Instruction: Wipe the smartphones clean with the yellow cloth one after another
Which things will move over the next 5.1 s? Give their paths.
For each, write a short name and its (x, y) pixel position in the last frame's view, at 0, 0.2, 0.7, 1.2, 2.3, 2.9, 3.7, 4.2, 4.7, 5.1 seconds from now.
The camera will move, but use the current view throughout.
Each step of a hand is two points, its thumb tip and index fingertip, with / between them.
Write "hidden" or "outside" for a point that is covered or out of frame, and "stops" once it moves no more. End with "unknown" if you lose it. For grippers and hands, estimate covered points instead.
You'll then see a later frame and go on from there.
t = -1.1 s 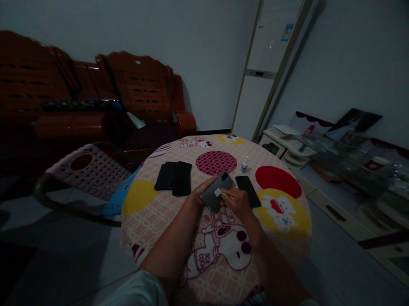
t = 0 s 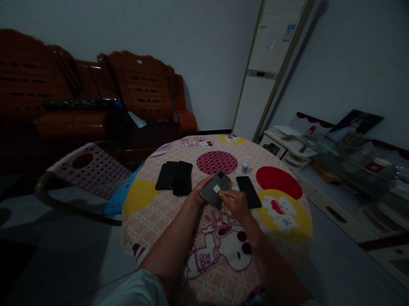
gray smartphone with white sticker: (215, 190) (213, 187) (217, 189) (212, 183) (213, 179) (216, 178) (220, 180) (219, 181) (223, 184) (219, 182)
yellow cloth: (224, 202) (221, 206) (226, 201) (220, 203) (222, 201) (223, 200) (220, 202) (216, 203) (222, 198) (215, 201)
left hand: (216, 176)/(227, 181) (213, 175)/(225, 178) (216, 177)/(224, 181) (209, 173)/(220, 173) (206, 170)/(215, 171) (212, 171)/(216, 170) (215, 172)/(222, 176) (213, 173)/(223, 176) (219, 174)/(226, 177) (214, 173)/(228, 176)

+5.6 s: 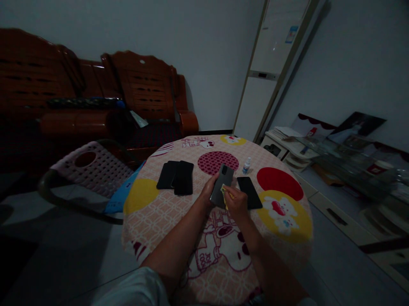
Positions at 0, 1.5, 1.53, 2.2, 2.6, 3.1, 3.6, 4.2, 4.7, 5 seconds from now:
gray smartphone with white sticker: (222, 186) (213, 181) (213, 181) (214, 182) (212, 181) stops
yellow cloth: (224, 196) (222, 200) (222, 200) (215, 195) (224, 194) (216, 195) stops
left hand: (219, 174)/(231, 178) (209, 173)/(220, 171) (208, 173)/(219, 171) (207, 175)/(216, 174) (206, 176)/(212, 172) (203, 175)/(210, 172) (202, 174)/(210, 172) stops
right hand: (227, 191)/(221, 187) (223, 194)/(218, 190) (223, 194)/(218, 191) (218, 195)/(213, 191) (228, 191)/(222, 186) (220, 197)/(214, 192) (219, 198)/(213, 195) (220, 197)/(215, 193) stops

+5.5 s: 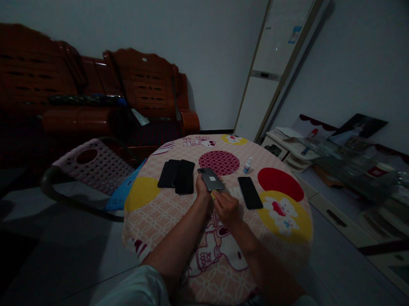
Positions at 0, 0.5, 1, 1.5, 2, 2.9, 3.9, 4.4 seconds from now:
gray smartphone with white sticker: (212, 179) (210, 180) (210, 179) (210, 179) (216, 183) (220, 189) stops
yellow cloth: (213, 196) (222, 191) (220, 192) (219, 195) (220, 196) (224, 195) (226, 196) (222, 196)
left hand: (201, 174)/(212, 174) (200, 173)/(209, 171) (199, 173)/(209, 171) (203, 169)/(216, 172) (216, 170)/(222, 176) (227, 177)/(227, 171) (228, 179)/(228, 173) (224, 178)/(223, 174)
right hand: (217, 198)/(211, 193) (226, 193)/(221, 188) (224, 194)/(219, 190) (223, 195)/(217, 190) (225, 194)/(218, 189) (229, 192)/(222, 187) (231, 192)/(224, 187) (227, 194)/(221, 189)

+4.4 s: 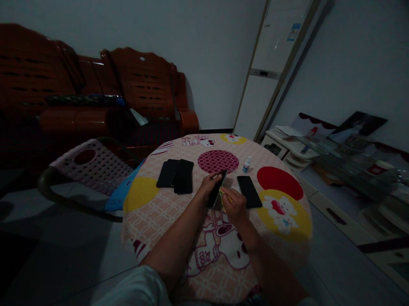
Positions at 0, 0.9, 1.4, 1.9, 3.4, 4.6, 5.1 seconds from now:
gray smartphone with white sticker: (217, 189) (214, 177) (219, 182) (225, 187) hidden (223, 190) (217, 183)
yellow cloth: (221, 196) (231, 194) (225, 197) (227, 196) (226, 197) (230, 196) (223, 198)
left hand: (223, 177)/(222, 174) (205, 167)/(219, 167) (219, 170)/(227, 178) (229, 176)/(231, 171) unknown
right hand: (226, 193)/(220, 188) (235, 189)/(229, 184) (230, 191)/(223, 186) (230, 190)/(223, 184) (230, 190)/(223, 185) (235, 189)/(229, 184) (227, 192)/(221, 188)

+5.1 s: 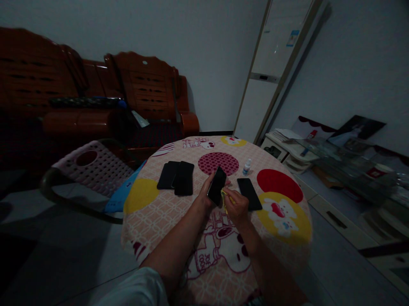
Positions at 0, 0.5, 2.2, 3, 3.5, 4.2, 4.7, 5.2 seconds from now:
gray smartphone with white sticker: (217, 185) (224, 188) hidden (245, 191) (245, 191) (252, 194) stops
yellow cloth: (224, 200) (217, 199) (248, 192) (253, 188) (250, 189) (235, 195) (233, 196) (228, 189)
black smartphone: (184, 178) (184, 178) (184, 178) (184, 178) (184, 178) (179, 177) (187, 175) (214, 184)
left hand: (215, 173)/(226, 179) (221, 175)/(235, 187) unknown
right hand: (228, 195)/(221, 190) (220, 198)/(215, 194) (252, 185)/(249, 181) (258, 185)/(256, 180) (256, 185)/(253, 180) (238, 190)/(235, 185) (235, 192)/(232, 186) (231, 181)/(227, 178)

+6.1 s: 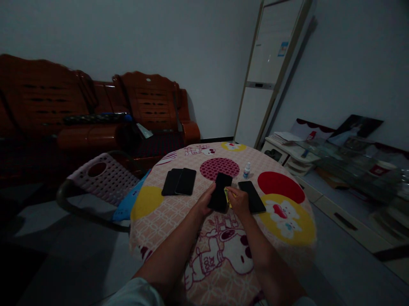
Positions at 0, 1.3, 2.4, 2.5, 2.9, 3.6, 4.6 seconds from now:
yellow cloth: (228, 196) (234, 193) (228, 195) (224, 199) (233, 194) (235, 194) (217, 201)
black smartphone: (220, 192) (224, 202) (224, 202) (224, 202) (225, 203) (223, 200) (220, 194)
left hand: (216, 184)/(224, 187) (223, 188)/(233, 197) (220, 185)/(233, 195) (219, 184)/(231, 196) (221, 186)/(235, 195) (216, 183)/(232, 191) (210, 180)/(225, 185)
right hand: (229, 191)/(224, 188) (237, 188)/(233, 184) (230, 190)/(225, 187) (226, 193)/(220, 190) (235, 188)/(232, 184) (237, 188)/(233, 184) (220, 198)/(215, 195)

